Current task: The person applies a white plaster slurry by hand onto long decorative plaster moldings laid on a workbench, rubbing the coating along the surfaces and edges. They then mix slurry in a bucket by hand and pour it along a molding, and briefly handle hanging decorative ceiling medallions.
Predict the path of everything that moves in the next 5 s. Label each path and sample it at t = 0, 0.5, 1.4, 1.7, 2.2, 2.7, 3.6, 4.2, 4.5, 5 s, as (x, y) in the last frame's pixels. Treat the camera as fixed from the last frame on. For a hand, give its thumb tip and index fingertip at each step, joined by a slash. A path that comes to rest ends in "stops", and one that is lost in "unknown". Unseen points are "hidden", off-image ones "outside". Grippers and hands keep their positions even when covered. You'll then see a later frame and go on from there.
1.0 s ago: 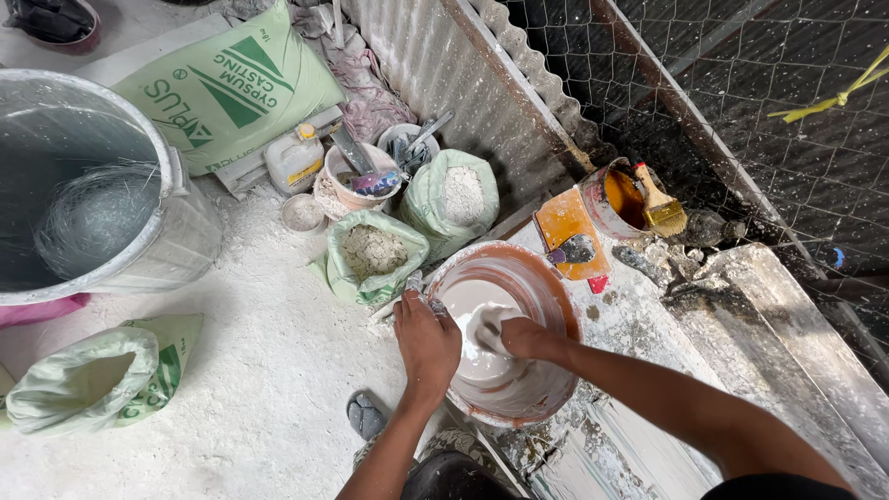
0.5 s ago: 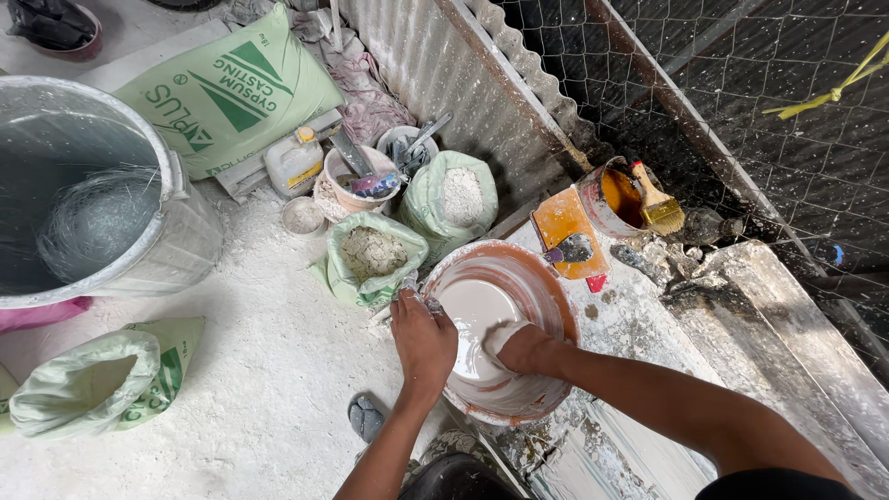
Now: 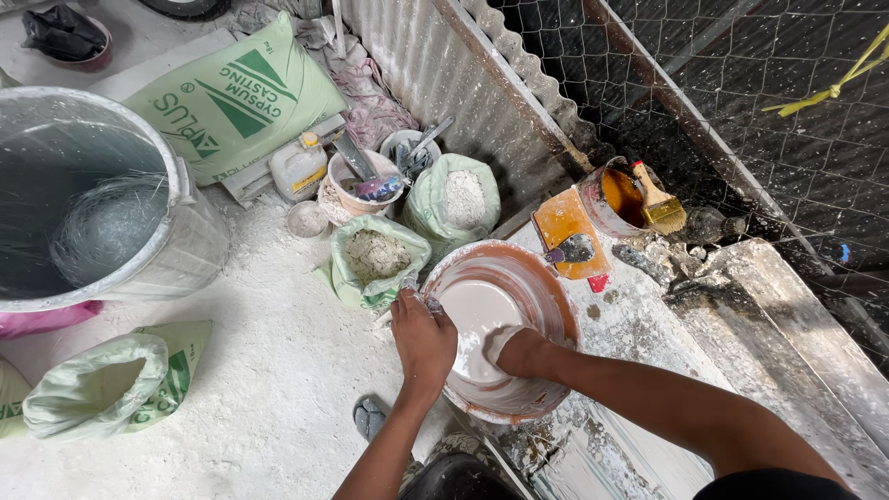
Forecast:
orange plaster-coated bucket: (497, 331) (499, 330) (497, 331) (500, 332) (504, 335) (501, 333) (480, 326) (566, 335) (663, 344) (642, 336)
left hand: (437, 315)/(417, 293) (436, 312)/(416, 291) (436, 313)/(416, 293) (438, 317)/(418, 294) (442, 326)/(422, 302) (441, 317)/(415, 295) (418, 303)/(387, 287) (520, 321)/(512, 303) (630, 313)/(628, 303) (632, 308)/(632, 298)
right hand: (504, 356)/(503, 354) (461, 348)/(463, 351) (473, 314)/(477, 317) (460, 371)/(466, 370) (502, 319)/(509, 317) (465, 305)/(465, 318) (559, 329)/(570, 328) (635, 336)/(636, 343) (716, 365)/(713, 368) (672, 365)/(667, 370)

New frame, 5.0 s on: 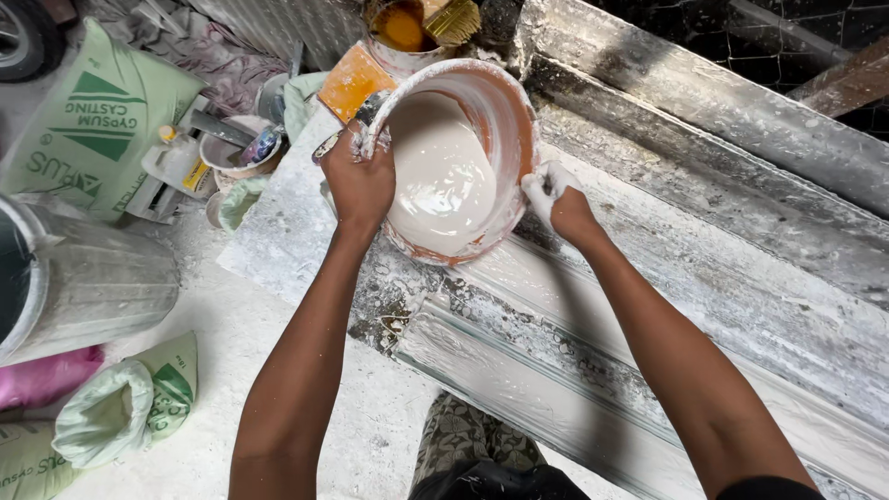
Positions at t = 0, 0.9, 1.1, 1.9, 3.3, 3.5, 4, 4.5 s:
orange plaster-coated bucket: (451, 161) (437, 172) (435, 172) (464, 176) (850, 371) outside outside outside
left hand: (382, 133)/(379, 122) (375, 151)/(371, 150) (371, 154)/(368, 153) (410, 158)/(404, 159) (861, 383)/(861, 382) outside outside outside
right hand: (526, 179)/(530, 188) (506, 189)/(522, 196) (505, 189)/(516, 196) (526, 198)/(533, 204) (863, 363)/(847, 361) outside outside outside

